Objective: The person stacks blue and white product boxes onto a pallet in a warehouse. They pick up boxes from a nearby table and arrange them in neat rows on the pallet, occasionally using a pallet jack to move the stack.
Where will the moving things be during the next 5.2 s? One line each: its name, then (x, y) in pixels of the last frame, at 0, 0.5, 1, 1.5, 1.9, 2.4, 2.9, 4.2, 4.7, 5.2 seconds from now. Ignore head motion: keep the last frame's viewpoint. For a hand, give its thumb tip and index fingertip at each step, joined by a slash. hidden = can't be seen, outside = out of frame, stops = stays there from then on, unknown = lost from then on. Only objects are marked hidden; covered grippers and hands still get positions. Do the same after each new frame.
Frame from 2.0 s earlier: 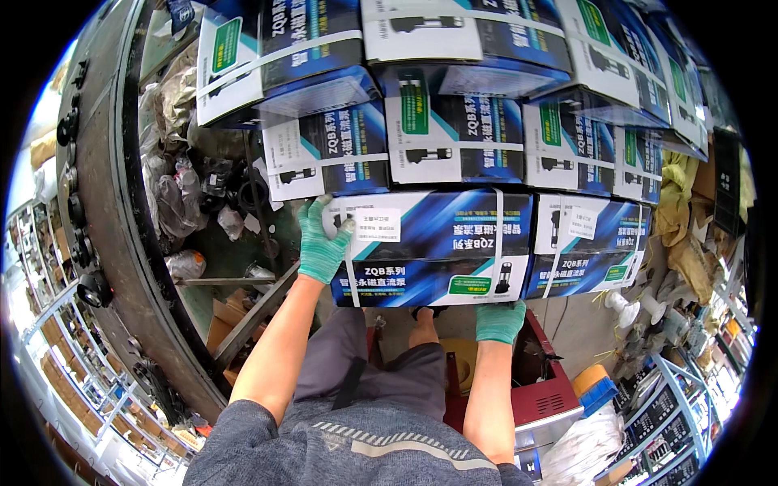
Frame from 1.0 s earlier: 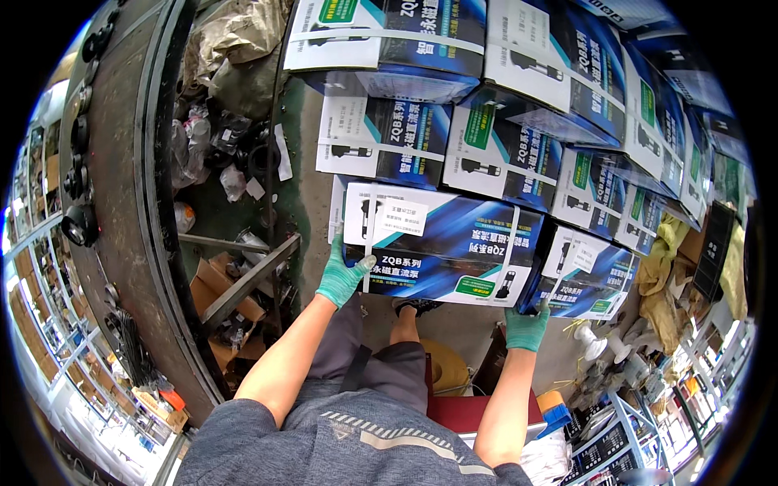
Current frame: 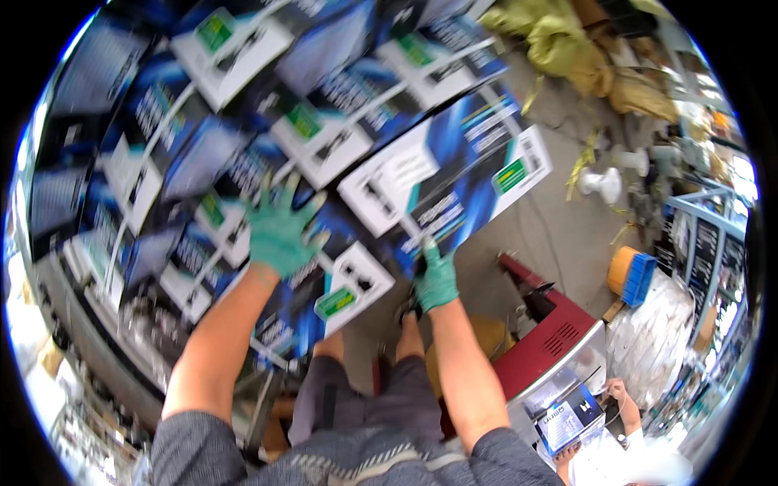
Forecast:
blue and white product box: (319, 279) (312, 288) (313, 286) (307, 298) (338, 269) (327, 274) (324, 283) (318, 307) (310, 303) (310, 303)
left hand: (321, 236)/(321, 198) (327, 236)/(321, 199) (328, 232)/(316, 201) (334, 221)/(324, 187) (260, 355)/(265, 353) (292, 337)/(298, 324) (276, 335)/(284, 323) (329, 217)/(330, 187) (328, 256)/(330, 229) (254, 307)/(254, 298)
right hand: (426, 240)/(437, 225) (395, 263)/(391, 252) (385, 269)/(391, 256) (395, 255)/(371, 249) (410, 242)/(398, 238) (421, 238)/(407, 238) (423, 251)/(406, 249) (491, 162)/(501, 154) (473, 398)/(467, 394) (471, 409)/(469, 404)

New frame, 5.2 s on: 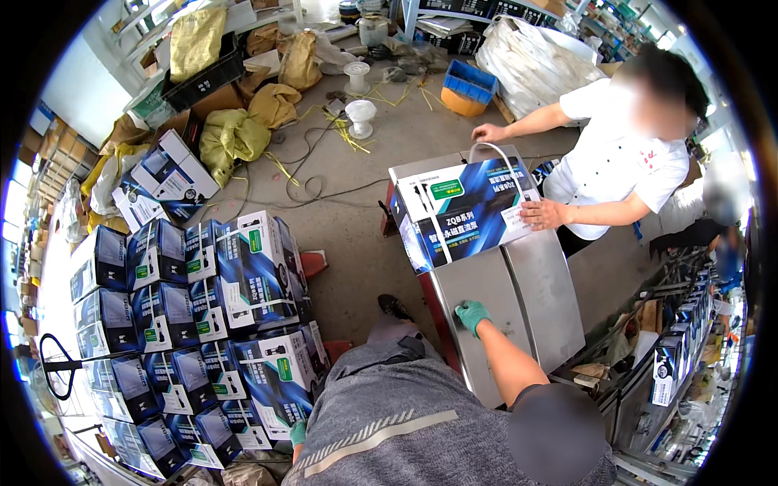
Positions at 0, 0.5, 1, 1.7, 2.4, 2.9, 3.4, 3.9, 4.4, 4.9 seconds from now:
blue and white product box: (466, 213) (466, 213) (456, 231) (457, 228) (416, 255) (226, 239) (215, 238) stops
left hand: (294, 417)/(294, 414) (293, 350)/(295, 347) (370, 276)/(371, 275) (396, 256)/(413, 260) (329, 268)/(327, 270) (171, 281)/(177, 268) (200, 265)/(209, 288) (207, 263)/(207, 288) (288, 397)/(279, 399) (318, 409)/(311, 408)
right hand: (456, 309)/(461, 308) (516, 222)/(511, 229) (501, 168)/(504, 158) (507, 165)/(503, 164) (501, 231)/(484, 230) (299, 180)/(288, 182) (276, 180)/(265, 197) (266, 193)/(256, 206) (365, 248)/(369, 247) (465, 308)/(471, 305)

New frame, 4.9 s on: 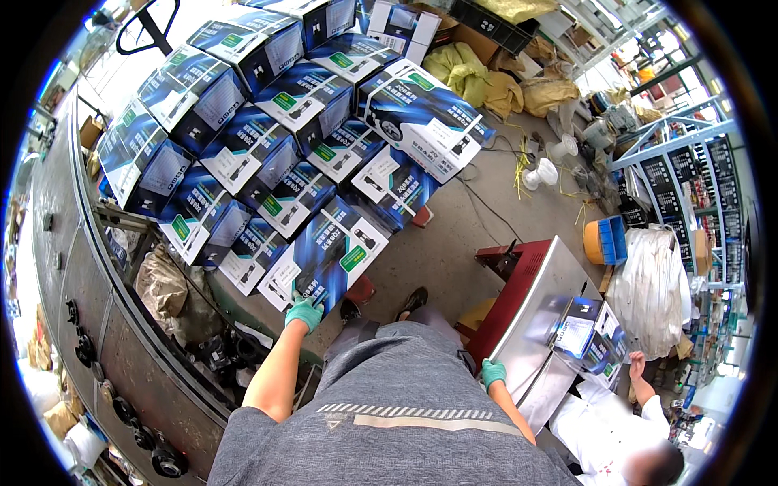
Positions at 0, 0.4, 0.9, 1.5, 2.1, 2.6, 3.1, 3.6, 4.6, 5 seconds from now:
right hand: (483, 359)/(486, 362) (470, 379)/(474, 382) (470, 373)/(468, 376) (469, 376)/(468, 382) (464, 376)/(464, 385) stops

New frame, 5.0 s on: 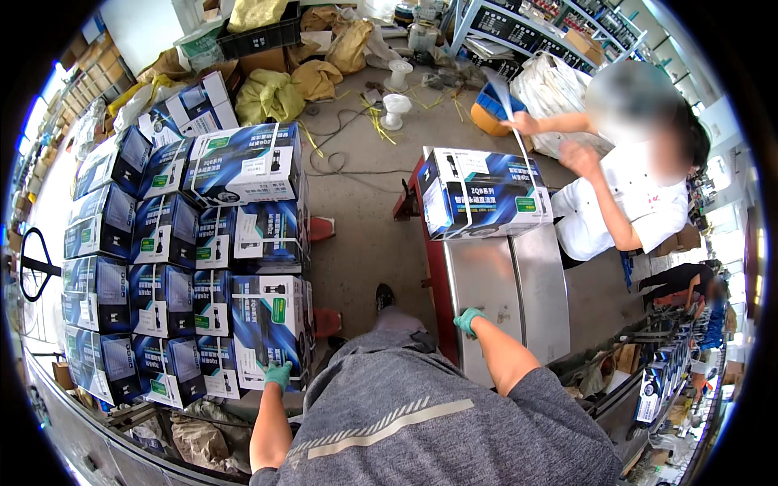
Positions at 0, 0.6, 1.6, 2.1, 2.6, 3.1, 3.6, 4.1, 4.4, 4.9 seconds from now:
blue and white product box: (484, 193) (484, 193) (482, 198) (471, 221) (471, 222) (479, 221) (454, 258) (268, 232) (262, 225) (254, 224)
left hand: (289, 362)/(281, 361) (290, 363)/(283, 363) (277, 337)/(270, 331) (376, 243)/(373, 240) (427, 222)/(436, 232) (423, 214)/(437, 227) (376, 248)/(377, 254) (192, 254)/(208, 241) (212, 251)/(216, 255) (222, 236)/(210, 267)
right hand: (454, 320)/(463, 328) (453, 320)/(463, 329) (530, 203)/(527, 207) (523, 173)/(526, 164) (524, 174)/(523, 166) (537, 181)/(530, 179) (526, 211)/(516, 211) (346, 177)/(338, 173) (316, 187)/(326, 172) (327, 152)/(338, 136)

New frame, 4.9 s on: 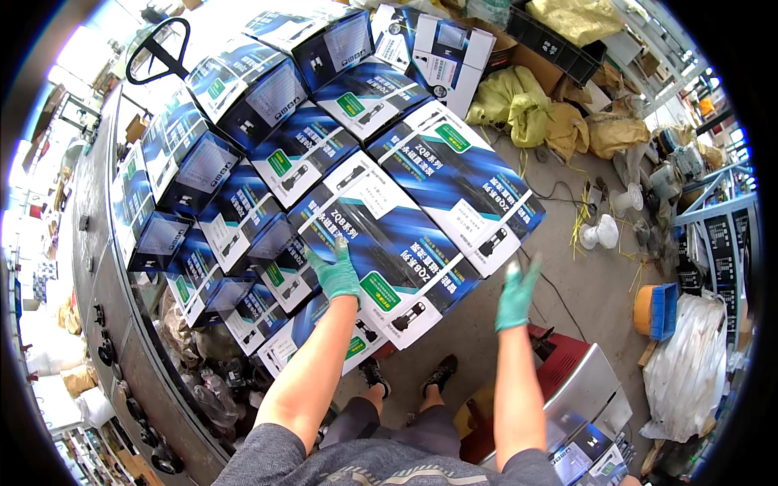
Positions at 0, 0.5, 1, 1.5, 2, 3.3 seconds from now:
blue and white product box: (456, 185) (455, 182) (474, 181) stops
blue and white product box: (383, 247) (383, 247) (401, 241) stops
left hand: (342, 237)/(307, 245) (343, 239)/(308, 250) (353, 229)/(317, 234) (313, 365)/(299, 335) (306, 371)/(301, 336) (300, 353)/(300, 321)
right hand: (510, 264)/(534, 254) (507, 223)/(536, 208) (470, 434)/(469, 441) (434, 474)/(439, 473) (436, 482)/(441, 484) (429, 480)/outside

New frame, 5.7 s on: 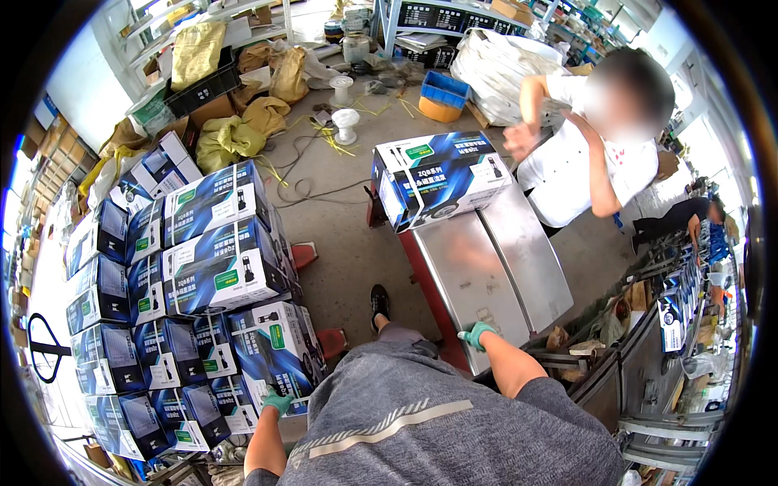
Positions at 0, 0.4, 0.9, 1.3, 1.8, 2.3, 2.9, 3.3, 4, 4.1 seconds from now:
blue and white product box: (440, 180) (440, 180) (440, 180) (440, 180) (440, 180) (444, 198) (448, 203) (438, 224) (225, 176) (195, 181)
left hand: (293, 395)/(269, 383) (294, 396)/(270, 386) (294, 396)/(268, 383) (294, 397)/(268, 383) (284, 379)/(275, 375) (369, 239)/(362, 244) (385, 215)/(406, 214) (364, 209)/(373, 212) (121, 212)/(132, 194) (103, 226)/(110, 212)
right hand: (458, 335)/(476, 343) (458, 335)/(477, 344) (459, 335)/(476, 342) (459, 336)/(476, 342) (485, 228)/(491, 235) (479, 144)/(480, 134) (478, 136)/(472, 146) (496, 170)/(485, 178) (286, 116)/(269, 125) (241, 119)/(228, 130)

